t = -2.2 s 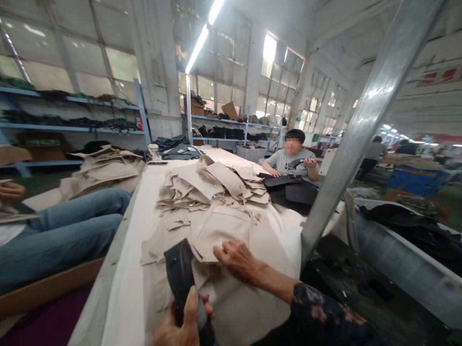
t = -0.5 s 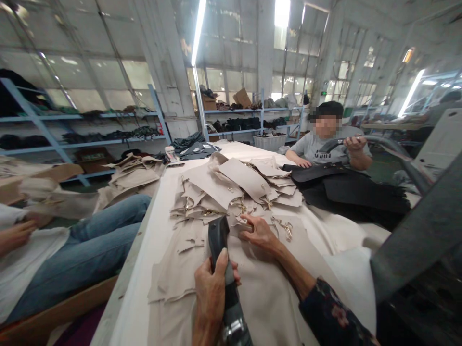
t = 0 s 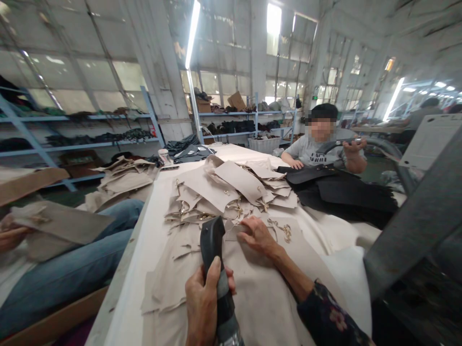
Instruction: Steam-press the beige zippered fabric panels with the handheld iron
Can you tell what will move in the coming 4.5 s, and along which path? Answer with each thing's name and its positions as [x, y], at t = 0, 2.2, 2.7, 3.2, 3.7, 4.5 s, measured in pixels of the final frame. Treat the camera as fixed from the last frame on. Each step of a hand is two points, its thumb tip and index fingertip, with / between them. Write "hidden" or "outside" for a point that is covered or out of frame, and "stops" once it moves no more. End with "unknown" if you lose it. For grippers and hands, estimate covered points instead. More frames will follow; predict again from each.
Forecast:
black handheld iron with hose: [214, 254] hidden [229, 257] [230, 258] [238, 261] [236, 256]
beige zippered fabric panel: [247, 281] [257, 271] [258, 286] [264, 277] [272, 282] [222, 270]
right hand: [242, 235]/[241, 234] [256, 218]/[259, 214] [247, 223]/[247, 226] [285, 226]/[284, 224] [288, 236]/[289, 244] [250, 233]/[241, 226]

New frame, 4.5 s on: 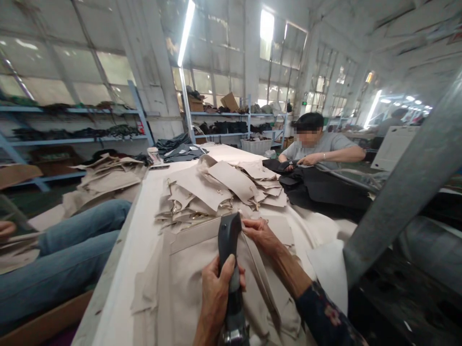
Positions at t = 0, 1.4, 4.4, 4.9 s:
beige zippered fabric panel: [215, 264] [218, 263] [240, 254] [241, 252]
right hand: [242, 228]/[233, 222] [244, 230]/[238, 224] [250, 219]/[251, 221] [251, 218]/[251, 222]

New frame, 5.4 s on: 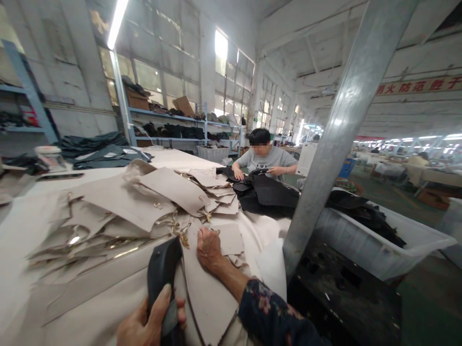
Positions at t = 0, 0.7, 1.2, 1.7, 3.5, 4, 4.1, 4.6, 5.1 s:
black handheld iron with hose: [163, 279] [173, 282] [167, 283] [178, 283] [160, 276] [173, 276] [181, 278] [170, 279] [167, 276]
beige zippered fabric panel: [186, 279] [193, 279] [155, 294] [168, 282] [186, 281] [194, 283] [199, 283] [189, 285] [183, 286]
left hand: [176, 279]/[181, 295] [183, 282]/[188, 297] [177, 292]/[183, 301] [190, 289]/[193, 305] [172, 289]/[180, 301] [186, 292]/[189, 305] [192, 292]/[196, 310] [184, 290]/[187, 304] [182, 284]/[186, 298]
right hand: [202, 230]/[200, 235] [217, 221]/[216, 227] [207, 345]/[193, 320] [216, 237]/[215, 236] [218, 236]/[219, 243] [216, 247]/[212, 238] [213, 248]/[208, 237] [206, 236]/[202, 218] [203, 225]/[195, 226]

